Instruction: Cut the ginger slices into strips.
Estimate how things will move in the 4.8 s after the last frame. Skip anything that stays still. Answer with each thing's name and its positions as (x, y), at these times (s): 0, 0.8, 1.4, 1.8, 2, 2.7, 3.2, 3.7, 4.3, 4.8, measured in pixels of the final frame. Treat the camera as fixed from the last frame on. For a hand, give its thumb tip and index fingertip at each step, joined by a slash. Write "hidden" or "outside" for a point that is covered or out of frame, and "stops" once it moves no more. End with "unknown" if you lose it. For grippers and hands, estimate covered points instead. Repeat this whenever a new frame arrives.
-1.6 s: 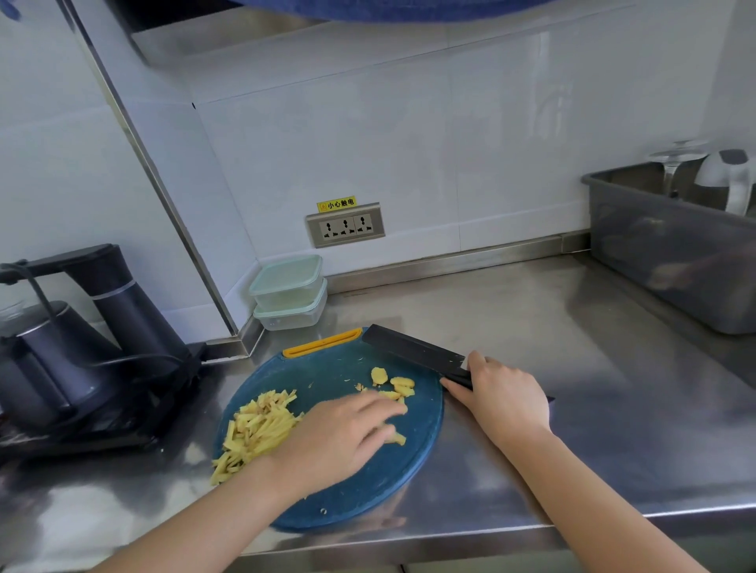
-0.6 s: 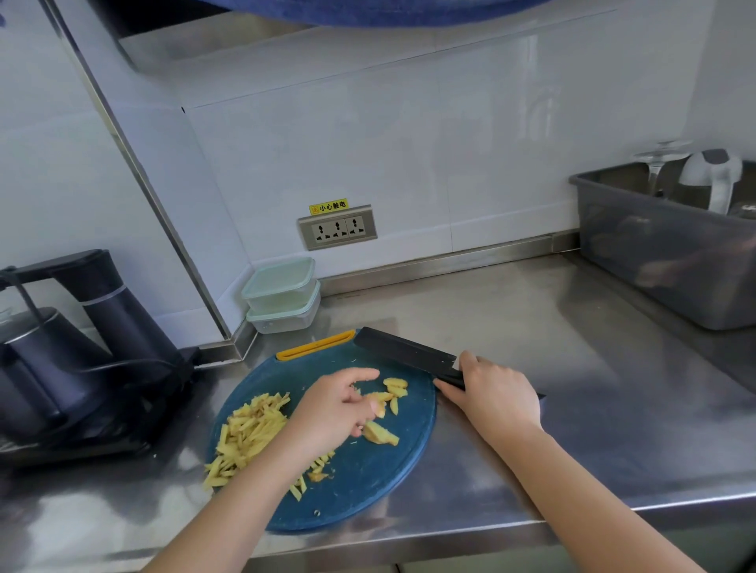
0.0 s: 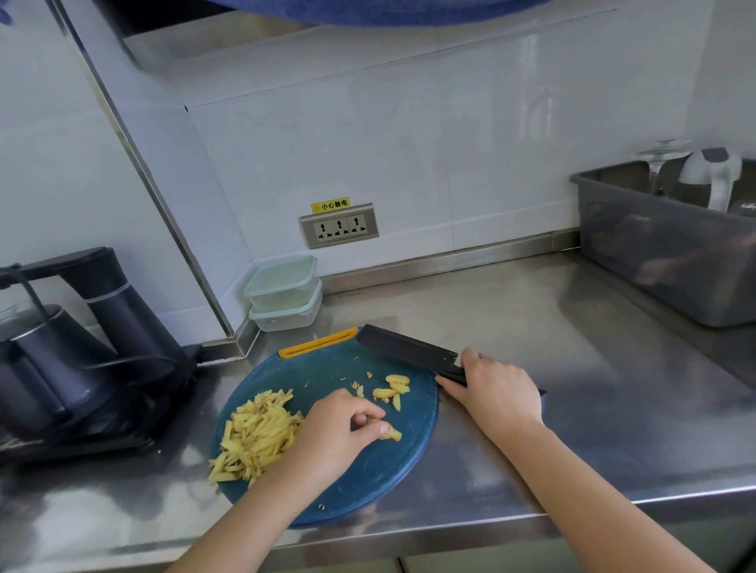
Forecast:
black kitchen knife: (444, 360) (443, 359) (444, 359) (444, 359) (444, 359) (440, 361) (438, 418) (414, 430) (429, 424) (437, 424)
left hand: (390, 417)/(391, 402) (394, 374)/(400, 371) (387, 406)/(389, 414) (393, 415)/(399, 416) (377, 381)/(387, 374) (391, 440)/(397, 415) (387, 445)/(391, 429) (387, 443)/(383, 436) stops
right hand: (436, 367)/(468, 368) (435, 366)/(468, 368) (436, 367)/(469, 367) (436, 367)/(469, 367) (437, 367)/(470, 368) (437, 370)/(464, 373) (443, 409)/(481, 433) (417, 428)/(451, 454) (426, 412)/(466, 445) (431, 409)/(465, 439)

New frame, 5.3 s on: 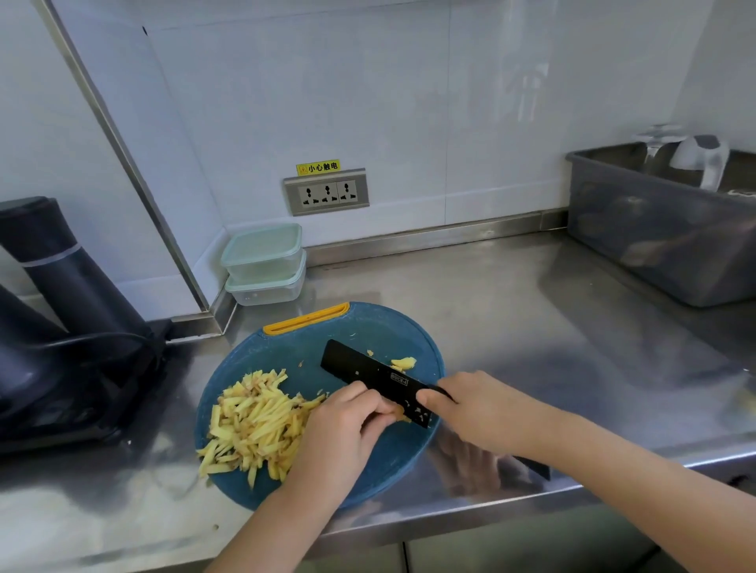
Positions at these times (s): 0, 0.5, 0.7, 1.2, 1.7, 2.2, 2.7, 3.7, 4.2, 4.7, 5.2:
black kitchen knife: (425, 398) (446, 390) (439, 396) (425, 400) (433, 403) (432, 400) (416, 405) (423, 398) (419, 401) (416, 399) (392, 395)
right hand: (416, 385)/(446, 415) (438, 375)/(472, 411) (434, 383)/(468, 415) (413, 389)/(443, 419) (428, 387)/(462, 424) (425, 387)/(461, 420) (406, 391)/(436, 424) (418, 382)/(449, 419) (415, 387)/(444, 419) (410, 384)/(439, 423) (387, 383)/(414, 413)

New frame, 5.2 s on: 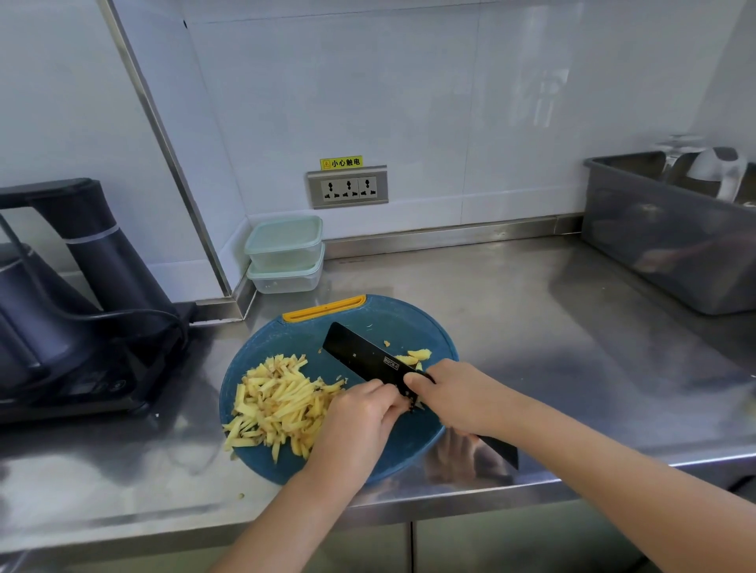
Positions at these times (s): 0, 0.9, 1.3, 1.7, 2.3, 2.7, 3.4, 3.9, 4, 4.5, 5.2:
black kitchen knife: (410, 383) (471, 346) (474, 340) (476, 343) (398, 378) (424, 364) (453, 324) stops
stack of ginger slices: (410, 401) (423, 399) (367, 399) (352, 402) stops
left hand: (403, 412)/(401, 412) (444, 393)/(447, 361) (391, 384)/(393, 371) (411, 362)/(416, 362) (429, 424)/(424, 333) (349, 440)/(326, 352) (403, 348)/(409, 326) (415, 356)/(405, 356) (423, 343)/(414, 348) (431, 355)/(432, 351) (412, 389)/(410, 385)
right hand: (406, 371)/(431, 401) (463, 333)/(491, 373) (470, 327)/(499, 369) (471, 330)/(499, 371) (415, 395)/(439, 372) (433, 370)/(467, 358) (449, 327)/(475, 331) stops

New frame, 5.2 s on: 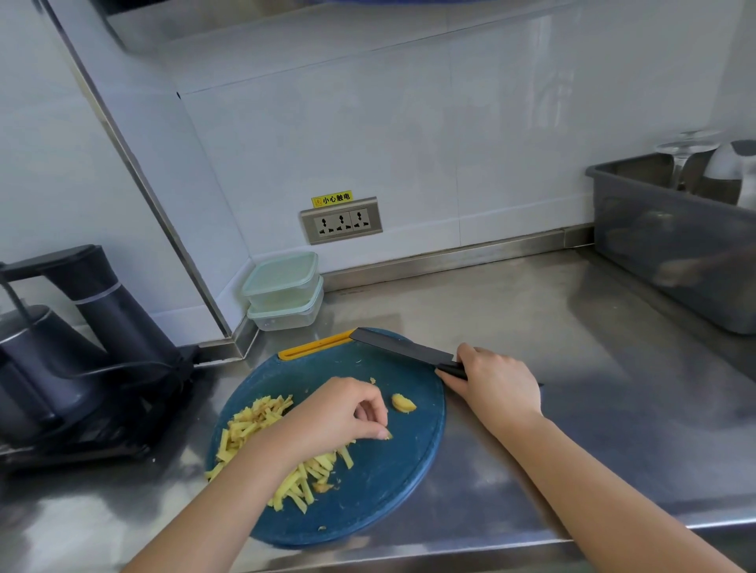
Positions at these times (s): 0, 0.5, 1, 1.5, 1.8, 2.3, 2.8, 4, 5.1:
black kitchen knife: (441, 359) (439, 359) (440, 360) (441, 360) (441, 360) (441, 361) (441, 363) (450, 395) (439, 407)
left hand: (390, 432)/(388, 428) (405, 391)/(411, 392) (352, 382)/(356, 377) (364, 400)/(361, 401) (363, 404)/(361, 408) (372, 407)/(351, 401) (398, 385)/(390, 401) (406, 397)/(404, 419) (403, 404)/(403, 416)
right hand: (436, 362)/(464, 363) (435, 362)/(465, 362) (435, 361)/(463, 363) (437, 363)/(465, 364) (438, 364)/(465, 365) (437, 365)/(462, 363) (437, 368)/(466, 369) (441, 388)/(479, 417) (431, 396)/(460, 422)

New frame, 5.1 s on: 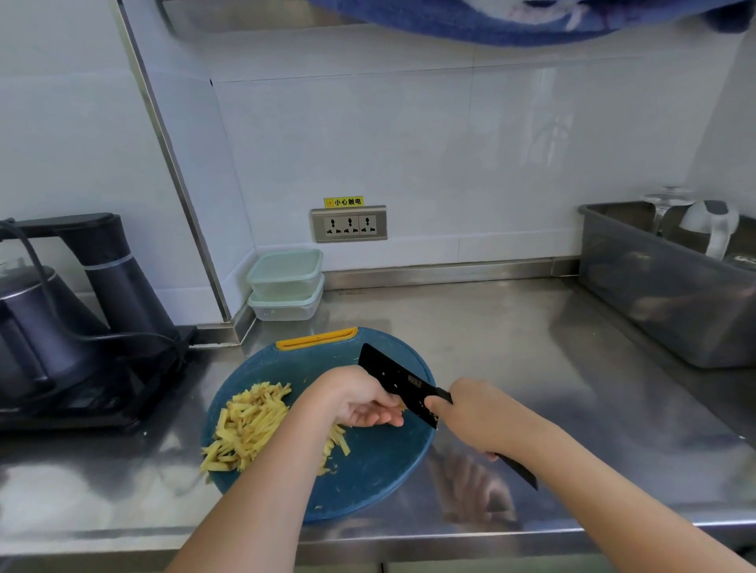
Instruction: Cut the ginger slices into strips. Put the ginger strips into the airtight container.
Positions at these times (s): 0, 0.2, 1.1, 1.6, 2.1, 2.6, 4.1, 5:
black kitchen knife: (437, 404) (422, 401) (434, 397) (427, 403) (426, 408) (435, 388) (470, 355) (468, 327)
small ginger slices: (402, 405) (400, 404) (398, 403) (397, 408) (386, 414) (373, 422) stops
left hand: (399, 401)/(398, 411) (397, 400)/(398, 410) (395, 402)/(398, 412) (390, 403)/(396, 414) (388, 402)/(394, 414) (351, 381)/(355, 391) (266, 366)/(296, 329) (280, 278)/(290, 275)
right hand: (430, 394)/(455, 420) (415, 393)/(439, 419) (427, 387)/(452, 422) (422, 396)/(445, 424) (422, 403)/(438, 431) (434, 381)/(456, 414) (466, 357)/(487, 357) (463, 329)/(480, 329)

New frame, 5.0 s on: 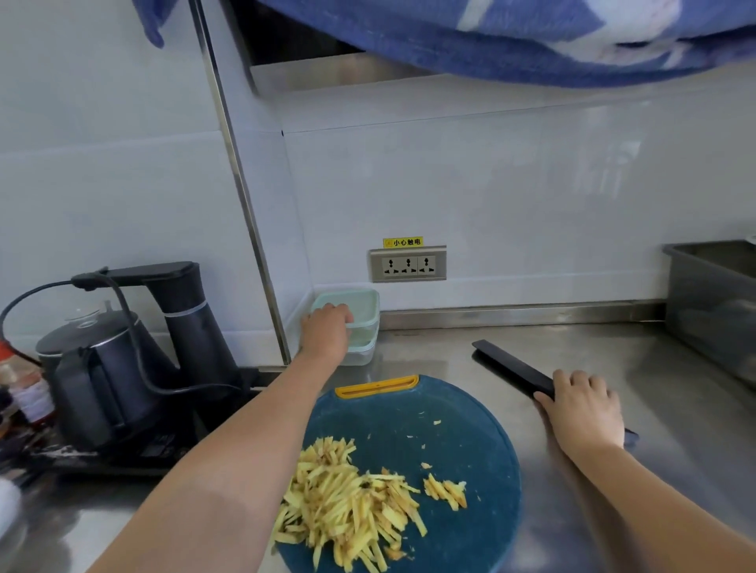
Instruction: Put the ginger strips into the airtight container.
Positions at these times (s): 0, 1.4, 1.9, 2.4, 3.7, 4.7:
black kitchen knife: (546, 384) (577, 423) stops
round blue cutting board: (399, 482) (399, 482) (399, 482) (399, 482) (403, 502) (425, 446)
clear plastic container: (346, 324) outside outside outside outside outside
pale green container lid: (347, 306) outside outside (753, 508) outside outside
pile of ginger strips: (345, 504) (345, 504) (345, 504) (345, 504) (345, 504) (378, 440)
stack of ginger slices: (396, 496) (396, 496) (396, 496) (396, 496) (396, 496) (425, 423)
small ginger slices: (445, 491) (445, 491) (445, 491) (445, 491) (445, 491) (462, 428)
left hand: (341, 323)/(350, 319) outside/(577, 374) outside/(581, 444) outside/(614, 492) (257, 535)/(262, 533) (300, 449)/(325, 438)
right hand: (538, 385)/(557, 385) (689, 527)/(745, 551) outside outside outside (539, 533)/(500, 517)

